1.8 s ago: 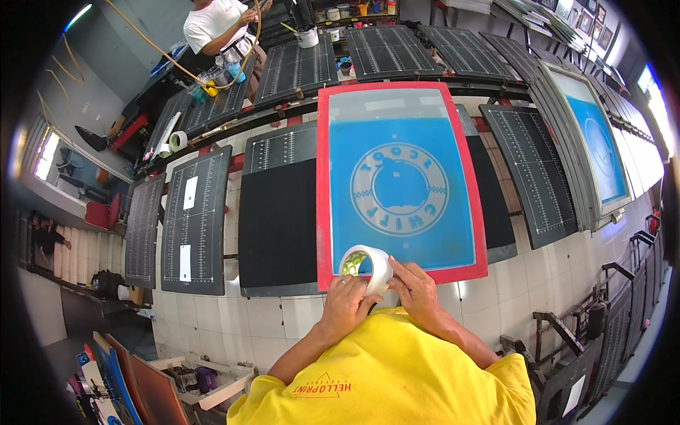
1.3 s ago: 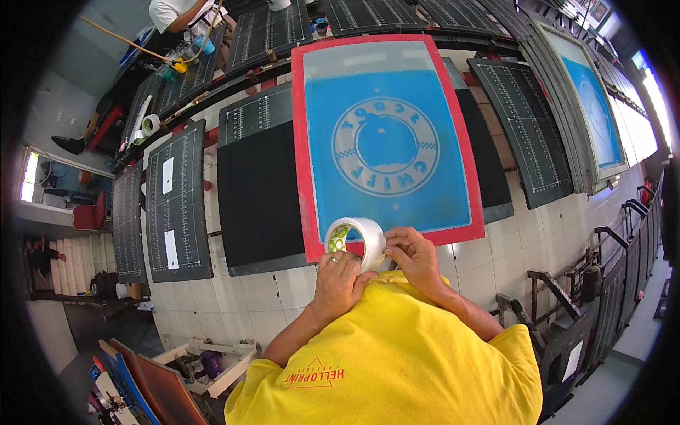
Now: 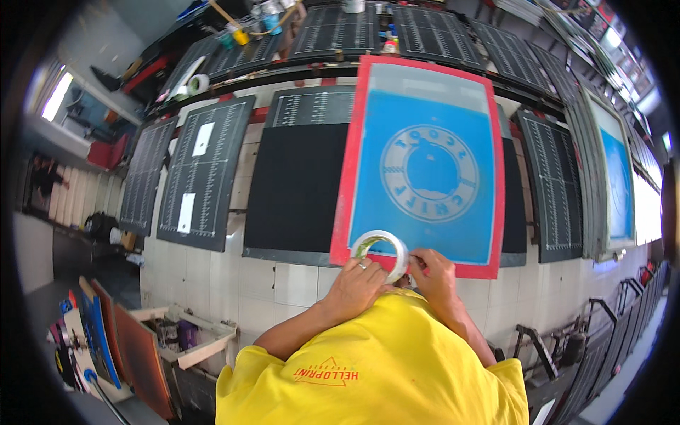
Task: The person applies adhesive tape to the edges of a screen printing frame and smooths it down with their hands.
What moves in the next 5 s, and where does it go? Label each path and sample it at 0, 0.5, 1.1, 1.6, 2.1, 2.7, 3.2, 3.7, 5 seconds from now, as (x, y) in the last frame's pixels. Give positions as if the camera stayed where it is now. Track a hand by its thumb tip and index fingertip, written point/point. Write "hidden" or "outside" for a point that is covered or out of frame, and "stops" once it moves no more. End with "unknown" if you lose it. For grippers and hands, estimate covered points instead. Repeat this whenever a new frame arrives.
roll of clear tape: (379, 256) (376, 263) (360, 261) (314, 351) (349, 313) (267, 208) (202, 218) stops
strip of clear tape: hidden hidden hidden hidden (523, 420) (539, 404) outside (526, 403) (437, 125)
left hand: (390, 289)/(383, 277) (384, 297)/(373, 274) (385, 316)/(355, 301) (353, 371)/(340, 385) (333, 326)/(303, 330) (257, 244)/(242, 217) (210, 218)/(203, 216) (363, 318)/(345, 277) (420, 119)/(412, 121)
right hand: (411, 262)/(413, 254) (410, 269)/(413, 265) (531, 300)/(534, 303) (564, 393)/(567, 390) (558, 385)/(556, 387) (563, 365)/(558, 367) (556, 391)/(561, 385) (531, 397)/(556, 385) (460, 132)/(464, 134)

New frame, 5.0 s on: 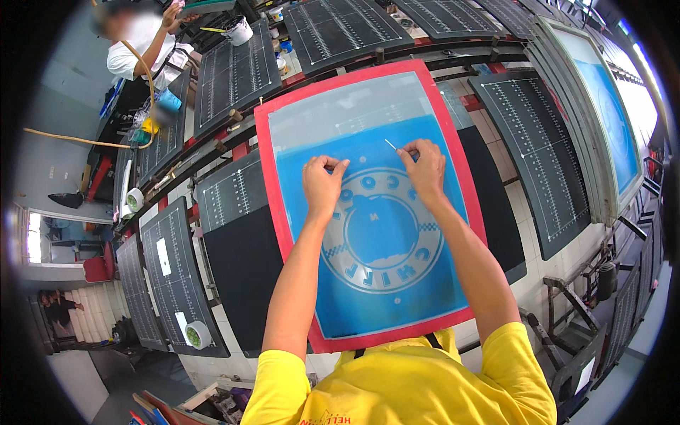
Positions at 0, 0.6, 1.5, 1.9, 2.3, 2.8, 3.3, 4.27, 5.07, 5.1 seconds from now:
left hand: (346, 162)/(338, 168) (347, 165)/(338, 170) (342, 160)/(335, 169) (343, 160)/(336, 170) (342, 160)/(335, 171) (326, 160)/(325, 162) (353, 179)/(344, 157) (242, 250)/(241, 238) (213, 334)/(204, 333) (214, 334)/(205, 334)
right hand: (402, 153)/(408, 153) (400, 156)/(406, 155) (394, 166)/(400, 142) (362, 175)/(374, 148) (357, 173)/(367, 148) (335, 182)/(339, 155) (406, 161)/(413, 138) (379, 180)/(392, 153) (303, 243)/(294, 232) (301, 249)/(292, 239)

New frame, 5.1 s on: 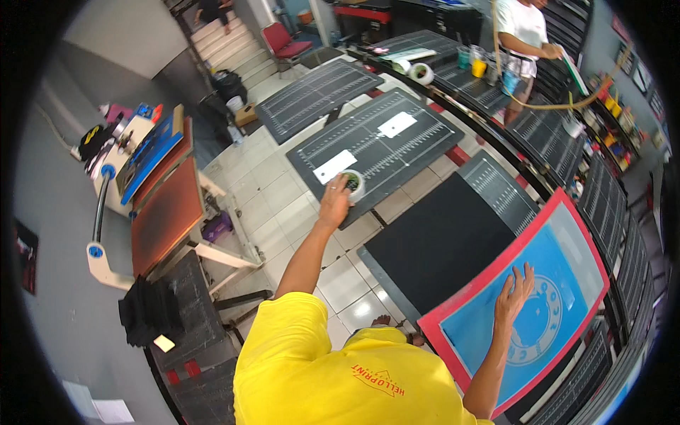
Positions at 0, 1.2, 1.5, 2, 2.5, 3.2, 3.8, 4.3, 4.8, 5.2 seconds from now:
roll of clear tape: (350, 186) (451, 352) (465, 341) (482, 417) (535, 400) (346, 180) (353, 189) stops
strip of clear tape: hidden hidden (457, 377) outside outside (502, 411) (482, 384) (484, 369) (486, 357) (487, 356)
left hand: (350, 203)/(347, 194) (415, 359)/(429, 341) (443, 361)/(452, 345) outside (534, 394)/(520, 364) (352, 188)/(344, 177) (468, 313)/(471, 310) (480, 361)/(474, 358) (484, 350)/(478, 344) (484, 349)/(479, 342)
right hand: (512, 278)/(516, 268) (456, 358)/(462, 357) (465, 393)/(470, 392) outside unknown

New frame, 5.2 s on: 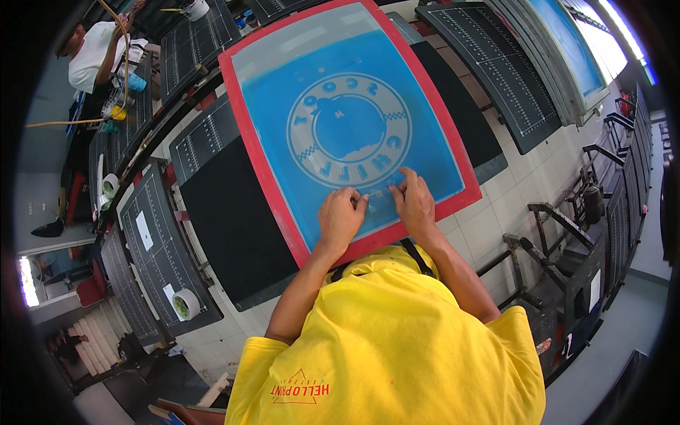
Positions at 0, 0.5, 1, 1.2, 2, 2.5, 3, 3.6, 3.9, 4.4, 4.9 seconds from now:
left hand: (367, 198)/(356, 203) (367, 197)/(357, 201) (366, 196)/(357, 201) (366, 196)/(357, 201) (361, 195)/(352, 202) (358, 198)/(356, 194) (369, 226)/(368, 202) (368, 225)/(365, 201) (372, 224)/(369, 200) (329, 220)/(318, 198) (295, 217)/(280, 194)
right hand: (395, 190)/(401, 172) (396, 189)/(402, 171) (394, 204)/(397, 182) (394, 205)/(401, 179) (366, 222)/(374, 187) (366, 226)/(365, 196) (381, 213)/(382, 187) (395, 196)/(404, 171) (386, 214)/(385, 187) (399, 209)/(410, 178) (351, 234)/(350, 198)

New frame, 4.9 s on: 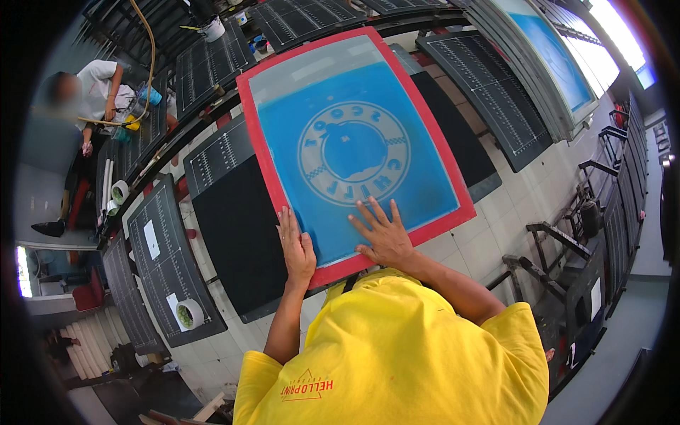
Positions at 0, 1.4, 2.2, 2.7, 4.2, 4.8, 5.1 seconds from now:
red-edged screen printing frame with blue mesh: (350, 143) (374, 110) hidden hidden hidden hidden hidden
left hand: (304, 232)/(291, 211) (274, 201)/(275, 191) (526, 11)/outside (556, 13)/(556, 4) unknown
right hand: (356, 249)/(355, 216) (495, 157)/(491, 167) (630, 290)/(624, 277) (630, 299)/(624, 289) unknown

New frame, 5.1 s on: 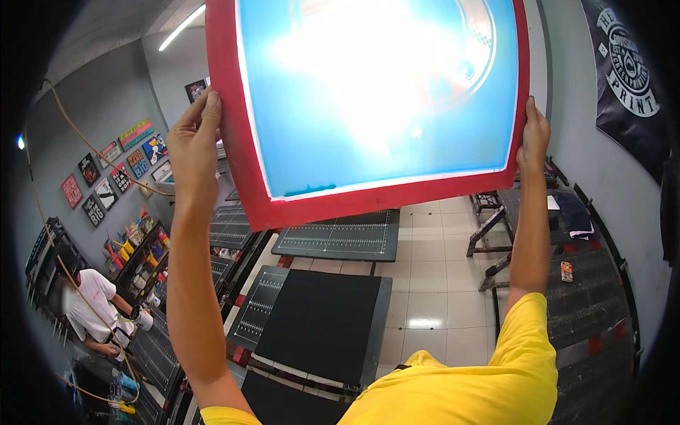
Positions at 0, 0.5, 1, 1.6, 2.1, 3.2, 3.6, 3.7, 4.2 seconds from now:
red-edged screen printing frame with blue mesh: (377, 37) (369, 15) (344, 11) (283, 80) (209, 205) (193, 367) (218, 348) (234, 338) (302, 316)
left hand: (214, 94)/(219, 88) (177, 71)/(188, 67) (143, 87)/(156, 81) (104, 155)/(126, 143) (150, 300)/(160, 286) (269, 384)/(275, 369) outside/(247, 421) outside (297, 412)/(306, 404)
right hand: (529, 99)/(516, 100) (524, 59)/(510, 60) (507, 48)/(493, 49) (468, 59)/(454, 61) (418, 164)/(386, 157) (326, 363)/(320, 376) (344, 337)/(344, 355) (352, 323)/(357, 342) (385, 285)/(386, 295)

